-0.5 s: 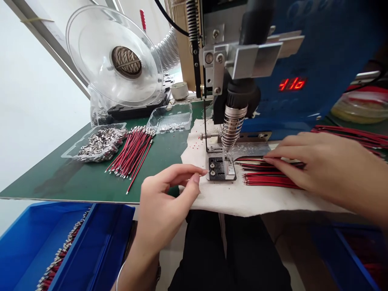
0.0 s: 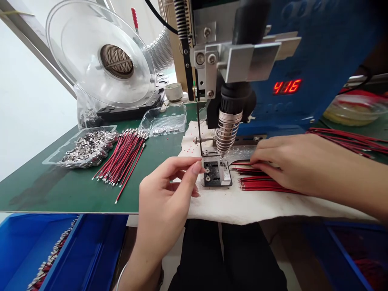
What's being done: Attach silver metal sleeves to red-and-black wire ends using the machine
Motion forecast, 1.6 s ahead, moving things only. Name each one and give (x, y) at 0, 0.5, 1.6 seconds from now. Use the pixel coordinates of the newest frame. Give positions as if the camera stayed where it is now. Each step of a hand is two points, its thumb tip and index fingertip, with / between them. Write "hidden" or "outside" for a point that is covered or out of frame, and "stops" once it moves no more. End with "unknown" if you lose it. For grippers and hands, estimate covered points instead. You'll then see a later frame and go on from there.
small silver metal sleeve: (206, 171) (202, 151) (218, 160)
left hand: (198, 164)/(202, 168) (200, 148)/(199, 155) (215, 156)/(215, 162)

